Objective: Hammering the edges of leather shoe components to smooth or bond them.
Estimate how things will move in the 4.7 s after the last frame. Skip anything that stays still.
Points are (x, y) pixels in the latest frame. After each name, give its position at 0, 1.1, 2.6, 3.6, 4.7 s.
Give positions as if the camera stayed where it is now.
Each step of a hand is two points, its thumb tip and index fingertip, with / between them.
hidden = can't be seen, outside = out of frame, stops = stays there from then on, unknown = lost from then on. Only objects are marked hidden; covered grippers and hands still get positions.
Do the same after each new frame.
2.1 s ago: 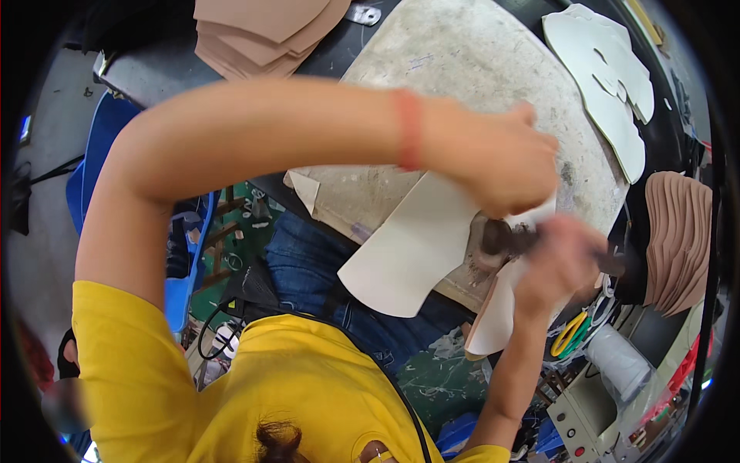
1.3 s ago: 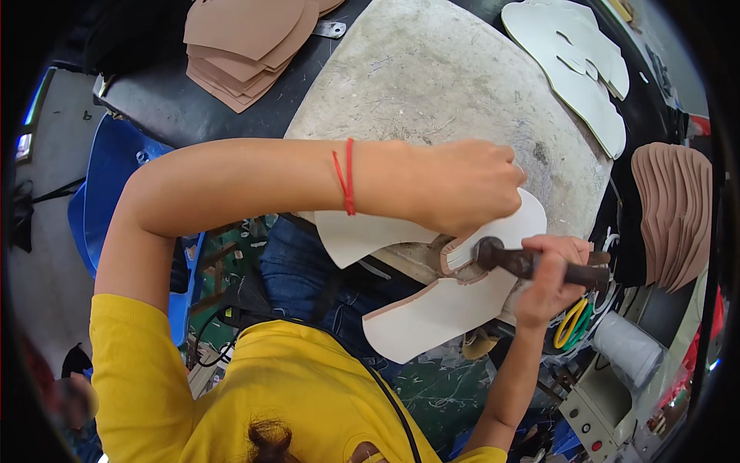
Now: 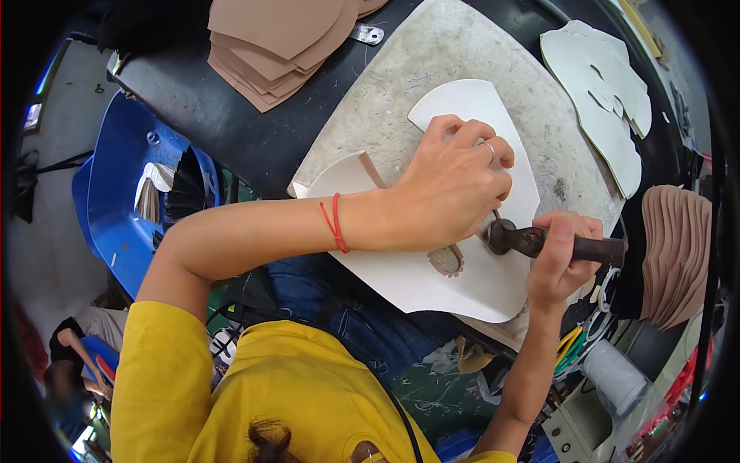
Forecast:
dark metal hammer: (548, 243) (542, 307) (517, 296) (584, 300) (582, 309)
white and tan leather shoe upper: (462, 226) (461, 253) (471, 237) (307, 5) (296, 2)
white and tan leather shoe upper: (599, 96) (599, 96) (599, 96) (599, 96) (648, 87)
left hand: (491, 200)/(491, 198) (454, 260)/(473, 250) (414, 202)/(426, 192) outside (598, 9)/(598, 2)
right hand: (562, 217)/(542, 227) (572, 314)/(551, 294) (483, 244)/(496, 256) (605, 297)/(587, 290) (595, 296)/(584, 294)

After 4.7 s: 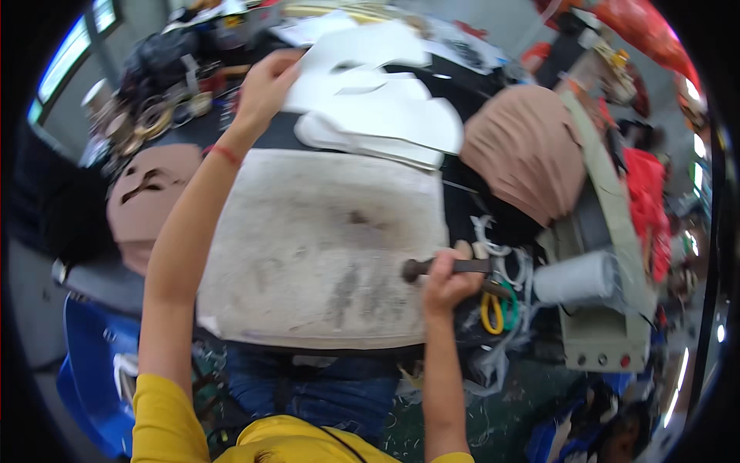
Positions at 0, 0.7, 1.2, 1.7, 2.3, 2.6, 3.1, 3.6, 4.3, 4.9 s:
dark metal hammer: (445, 267) (438, 261) (416, 312) (378, 315) (340, 283) (335, 281) (364, 299) (330, 284) (320, 270) (319, 261)
white and tan leather shoe upper: (358, 83) (287, 285) (275, 299) (274, 300) (266, 298) (263, 298) (271, 302) (294, 304) (278, 302) (270, 295)
left hand: (294, 73)/(295, 64) (239, 228)/(247, 218) (329, 314)/(343, 307) (315, 301)/(319, 300) (304, 297)/(300, 292) (296, 288)/(295, 286) (274, 270)/(288, 267) (297, 282)/(297, 274) (282, 273)/(283, 270) (286, 270)/(287, 269)
right hand: (441, 251)/(439, 256) (438, 247)/(438, 248) (425, 292)/(413, 299) (367, 298)/(372, 307) (324, 277)/(331, 283) (320, 275)/(327, 282) (353, 281)/(358, 285) (320, 269)/(327, 282) (309, 256)/(318, 270) (303, 257)/(316, 267)

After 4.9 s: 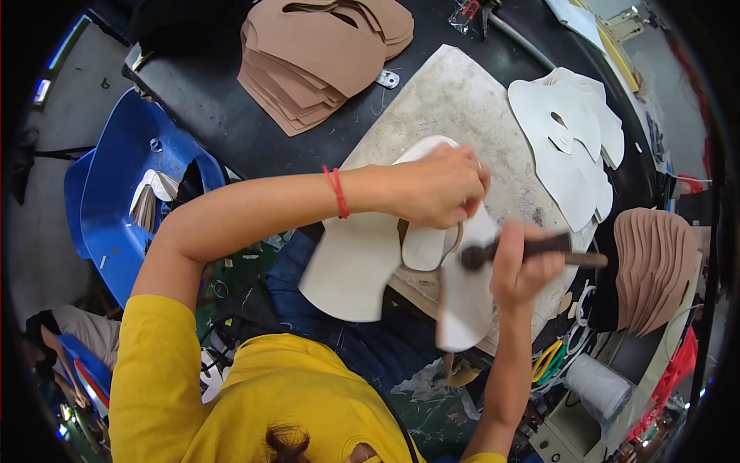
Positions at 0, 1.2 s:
dark metal hammer: (515, 249) (521, 295)
white and tan leather shoe upper: (416, 226) (423, 253)
left hand: (461, 220)/(462, 220) (451, 265)/(455, 258)
right hand: (507, 233)/(503, 248) (512, 280)/(510, 289)

